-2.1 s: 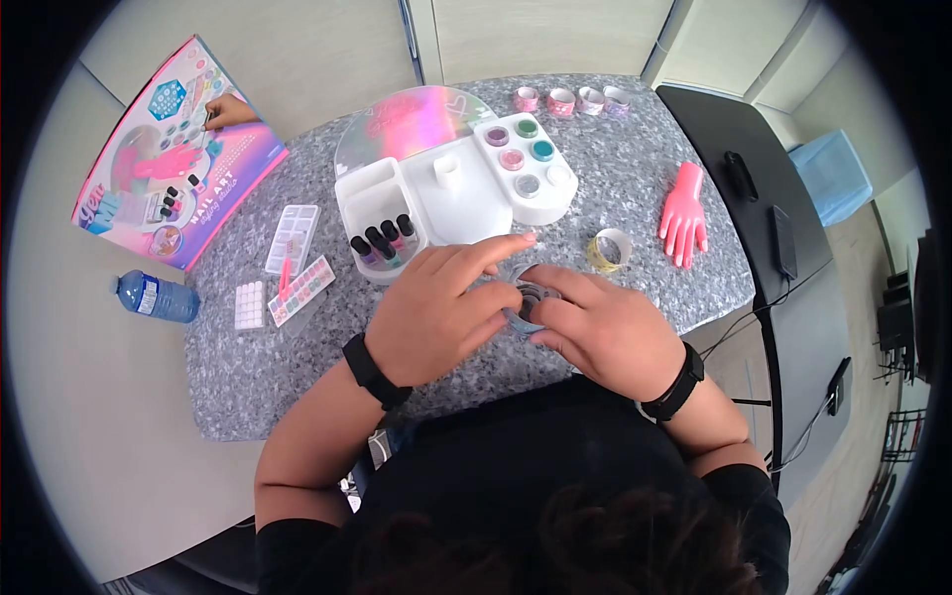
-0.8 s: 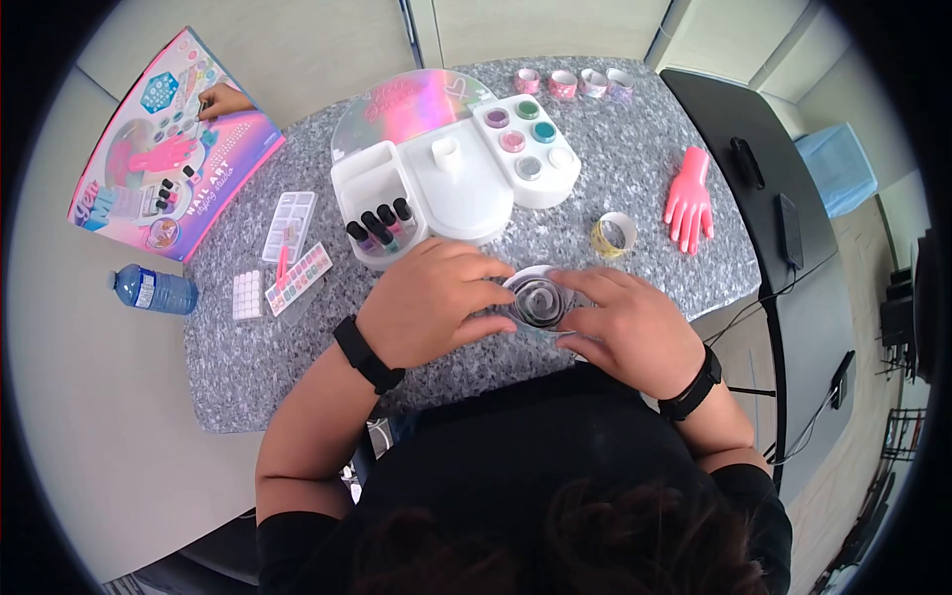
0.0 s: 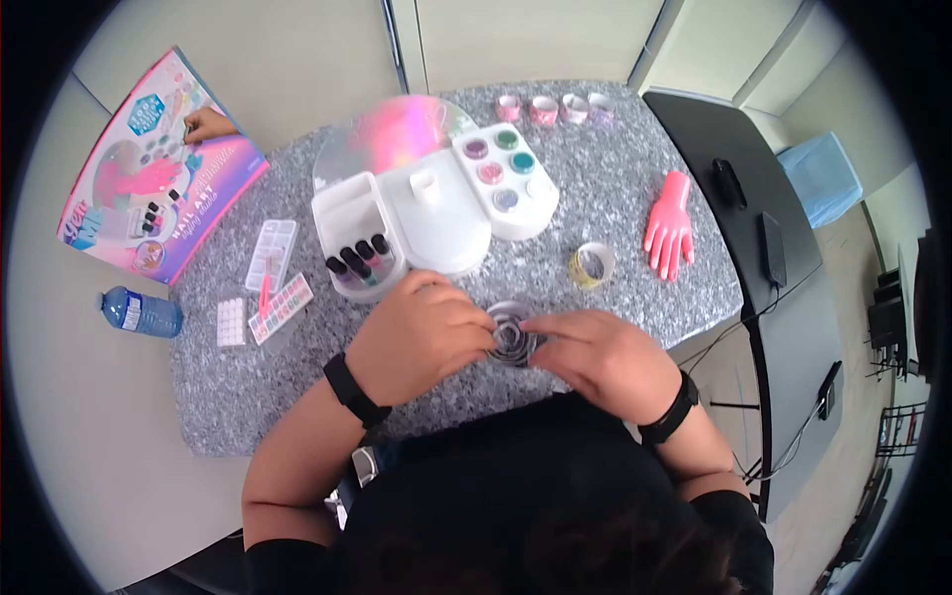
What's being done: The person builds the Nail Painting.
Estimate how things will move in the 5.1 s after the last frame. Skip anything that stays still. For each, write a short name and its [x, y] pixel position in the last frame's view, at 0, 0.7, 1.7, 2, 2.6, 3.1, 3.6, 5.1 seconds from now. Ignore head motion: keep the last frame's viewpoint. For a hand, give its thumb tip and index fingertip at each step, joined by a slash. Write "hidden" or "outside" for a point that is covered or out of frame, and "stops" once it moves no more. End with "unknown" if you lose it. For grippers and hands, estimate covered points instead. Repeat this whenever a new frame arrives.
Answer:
nested coil of patterned strips: [510, 336] [513, 331] [516, 324] [516, 324] [516, 324] [495, 325] [488, 316] [341, 218]
yellow patterned strip roll: [592, 265] [585, 271] [516, 346] [519, 349] [505, 364] [503, 343] [488, 316] [329, 224]
left hand: [478, 355]/[486, 341] [476, 350]/[485, 341] [471, 333]/[481, 325] [472, 337]/[484, 329] [462, 353]/[462, 339] [477, 366]/[463, 330] [481, 349]/[484, 291] [264, 188]/[278, 181]
right hand: [554, 361]/[545, 353] [577, 296]/[579, 262] [543, 362]/[555, 344] [545, 360]/[559, 345] [541, 375]/[549, 359] [542, 349]/[537, 330] [519, 331]/[524, 272] [343, 237]/[337, 205]

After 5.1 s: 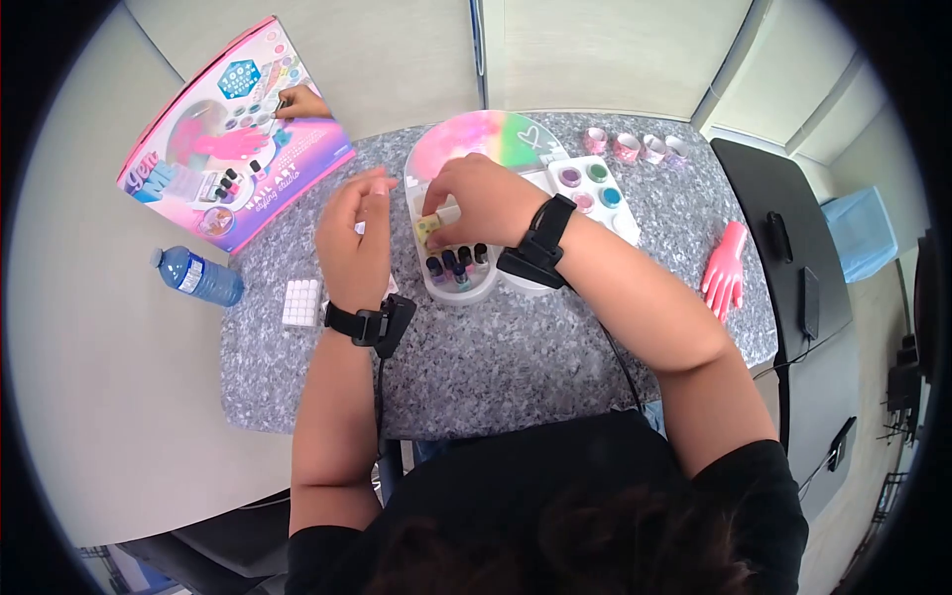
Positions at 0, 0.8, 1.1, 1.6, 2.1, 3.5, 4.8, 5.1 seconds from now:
light pink patterned strip roll: [595, 141] [599, 144] [599, 139] [556, 345] [553, 345] [555, 345] [565, 342] [565, 336]
pink patterned strip roll: [626, 147] hidden hidden [569, 325] [574, 318] [559, 350] [570, 345] [569, 336]
white and pink patterned strip roll: [653, 149] [653, 149] [653, 149] [653, 149] [653, 149] [653, 149] [653, 149] [656, 230]
left hand: [375, 180]/[384, 174] [378, 188]/[398, 192] [386, 191]/[406, 197] [470, 261]/[492, 285] [521, 300]/[529, 304] [534, 357]/[545, 328] [540, 347]/[537, 331] [537, 345]/[537, 324]
right hand: [441, 240]/[437, 208] [614, 150]/[608, 134] [613, 137]/[614, 138] [592, 343]/[584, 340] [586, 328]/[580, 318] [583, 368]/[568, 364] [666, 158]/[663, 148] [683, 240]/[679, 239]

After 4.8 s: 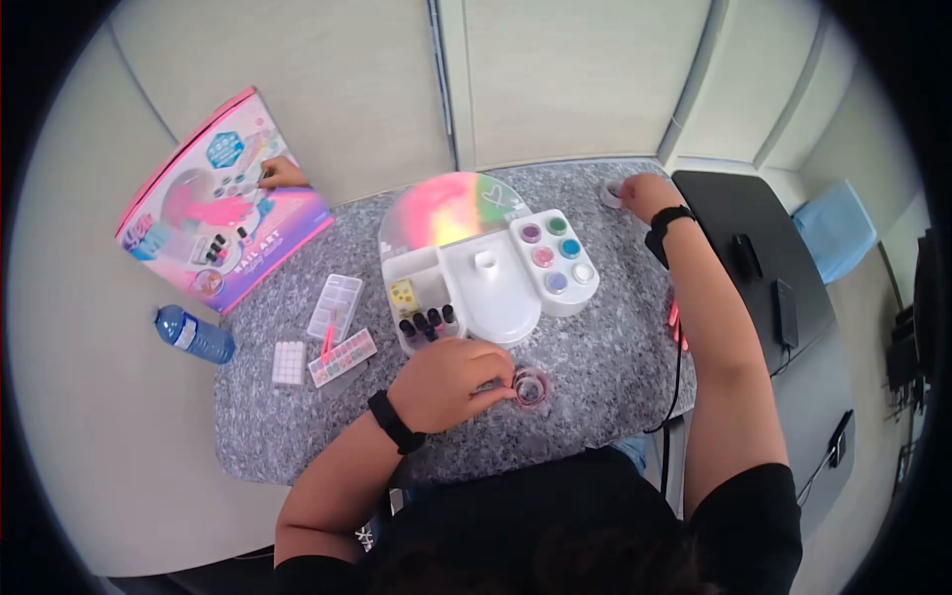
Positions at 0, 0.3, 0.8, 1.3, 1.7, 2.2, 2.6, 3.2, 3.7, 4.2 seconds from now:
white and pink patterned strip roll: [611, 193] [612, 275] [558, 358] [520, 389] [530, 392] [534, 392] [527, 386] [528, 393] [534, 402] [518, 400]
left hand: [508, 395]/[504, 381] [505, 394]/[503, 374] [523, 397]/[538, 363] [493, 389]/[506, 380] [506, 404]/[498, 380] [515, 435]/[508, 413] [507, 408]/[508, 393] [502, 405]/[506, 389] [506, 413]/[514, 405] [496, 411]/[509, 389]
right hand: [626, 199]/[623, 190] [641, 279]/[637, 278] [589, 376]/[585, 373] [542, 413]/[547, 394] [547, 405]/[558, 383] [553, 384]/[567, 373] [554, 388]/[562, 377] [558, 387]/[550, 373] [555, 394]/[545, 377] [538, 404]/[534, 387]

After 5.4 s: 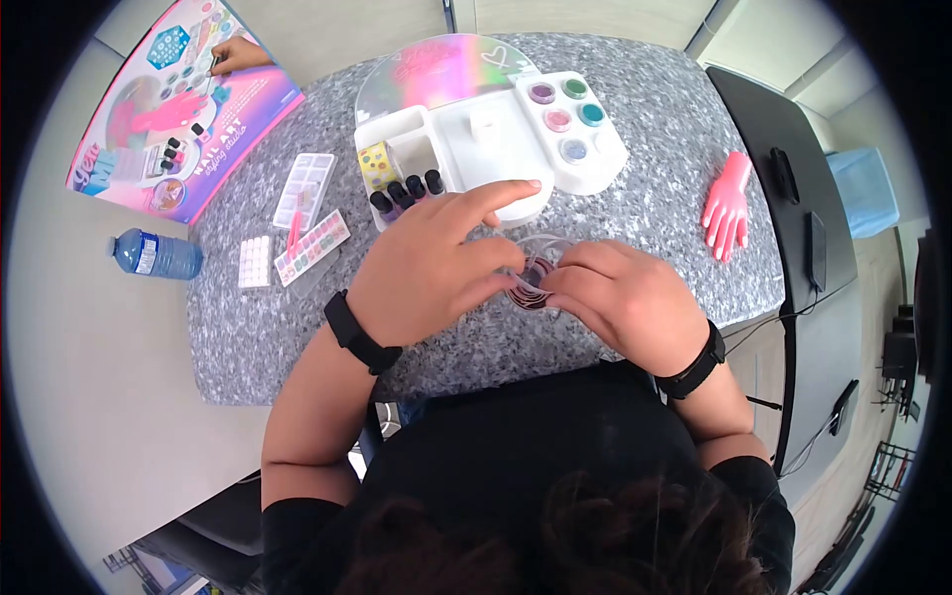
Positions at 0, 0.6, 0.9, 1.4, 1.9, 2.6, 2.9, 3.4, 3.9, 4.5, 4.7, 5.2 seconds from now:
light pink patterned strip roll: [531, 287] [531, 287] [531, 287] [531, 287] [538, 245] hidden hidden hidden hidden hidden hidden hidden
pink patterned strip roll: [530, 297] [530, 297] [530, 297] [530, 297] [546, 246] hidden hidden hidden hidden hidden hidden hidden
white and pink patterned strip roll: [530, 302] [530, 302] [530, 302] [530, 302] [553, 246] hidden hidden hidden hidden hidden hidden hidden
lavender patterned strip roll: [535, 265] [525, 291] [524, 285] [533, 279] [564, 245] [412, 155] [428, 170] stops
clear plastic compartment box: [303, 189] [303, 189] [303, 189] [303, 189] [303, 189] [308, 180] [322, 165] [335, 112] [385, 115] [360, 90] stops
white sheet of adhesive tabs: [254, 262] [254, 262] [254, 262] [254, 262] [254, 262] [254, 262] [254, 262] [254, 262] [249, 246] [243, 225] [279, 148] [359, 113]
left hand: [501, 286]/[505, 262] [498, 317]/[491, 278] [505, 310]/[510, 258] [509, 306]/[524, 242] [497, 268]/[502, 239] [323, 194]/[282, 166] [331, 183]/[301, 150] [348, 140]/[303, 115] [256, 188]/[242, 176] [248, 235]/[229, 198] [260, 166]/[236, 130] [315, 189]/[269, 138]
right hand: [563, 301]/[556, 284] [557, 324]/[564, 301] [558, 309]/[559, 290] [558, 308]/[560, 258] [551, 266]/[548, 214] [423, 163]/[411, 133] [402, 161]/[412, 141] [359, 115]/[374, 103] [418, 96]/[384, 68] [412, 54]/[372, 21] [375, 100]/[352, 76] [389, 93]/[381, 77]

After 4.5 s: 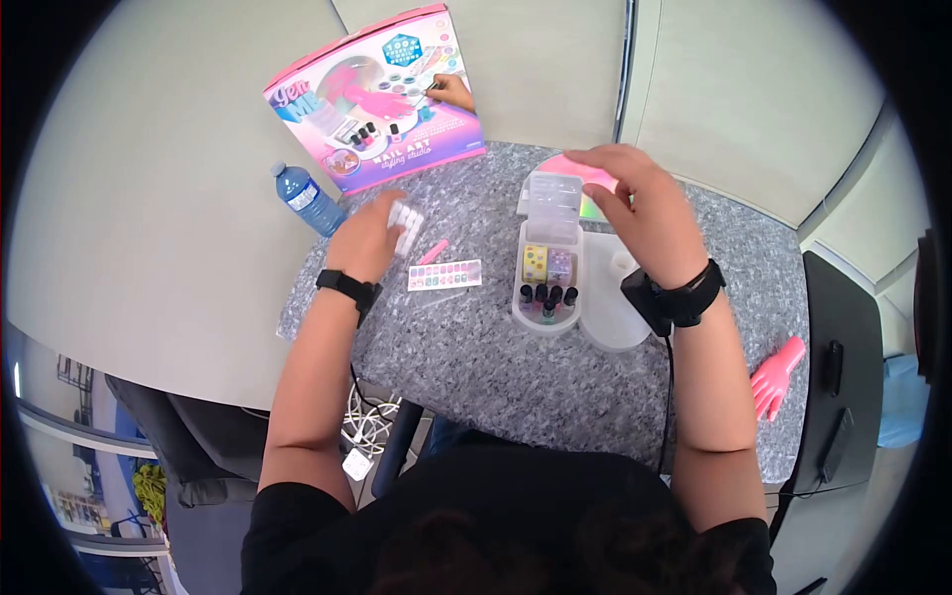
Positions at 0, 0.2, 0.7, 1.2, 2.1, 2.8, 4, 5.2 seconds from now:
white sheet of adhesive tabs: [403, 228] [474, 198] [539, 206] [549, 221] [551, 229] [551, 229] hidden hidden
colorful press-on nail sheet: [445, 275] [445, 275] [445, 275] [452, 276] [471, 278] [473, 237] [552, 195] [542, 223]
pink plastic tweezers: [433, 253] hidden hidden hidden hidden [600, 204] hidden hidden
left hand: [401, 236]/[400, 200] [452, 200]/[446, 164] [480, 238]/[464, 182] [438, 302]/[441, 246] [474, 285]/[472, 244] [470, 249]/[468, 236] [530, 242]/[519, 230] [469, 247]/[465, 238]
right hand: [591, 185]/[575, 146] [557, 206]/[547, 180] [564, 201]/[562, 185] [573, 210]/[577, 205] [503, 278]/[498, 270] [562, 193]/[559, 175] [572, 190]/[577, 177] [551, 213]/[558, 189]

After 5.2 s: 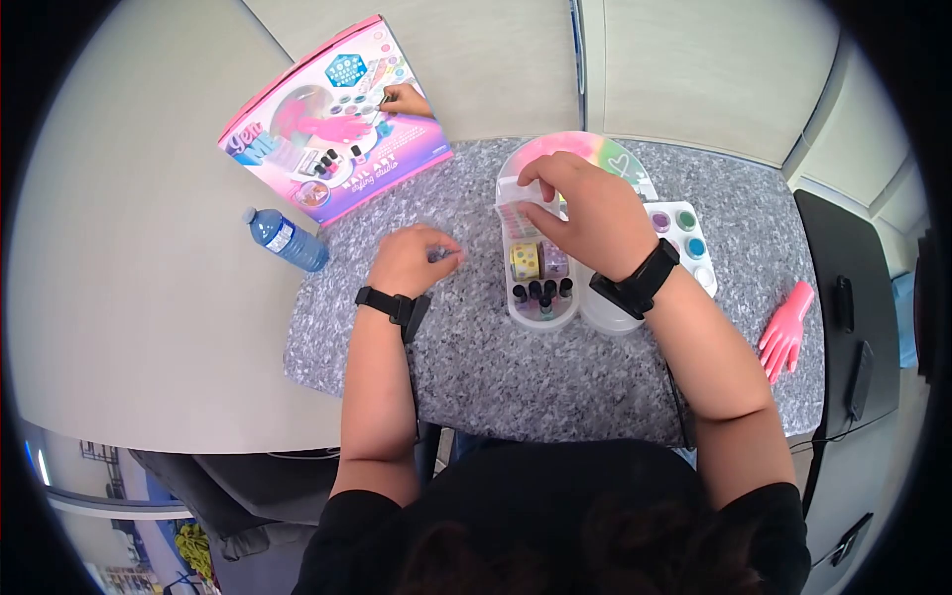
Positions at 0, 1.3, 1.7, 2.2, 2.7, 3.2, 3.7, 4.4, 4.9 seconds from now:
pink plastic tweezers: hidden [496, 234] [501, 242] [501, 213] [503, 226] [503, 235] [513, 232] [560, 227] [541, 227]
left hand: [454, 255]/[448, 247] [478, 238]/[477, 226] [474, 244]/[472, 235] [461, 232]/[455, 226] [477, 245]/[472, 232] [477, 250]/[476, 238] [486, 252]/[491, 234] [477, 229]/[484, 211] [463, 171]/[474, 169]
right hand: [527, 207]/[530, 181] [497, 240]/[493, 220] [492, 248]/[498, 234] [517, 210]/[504, 194] [514, 218]/[501, 201] [513, 227]/[501, 213] [512, 226]/[509, 209] [564, 216]/[570, 208] [692, 161]/[684, 151]

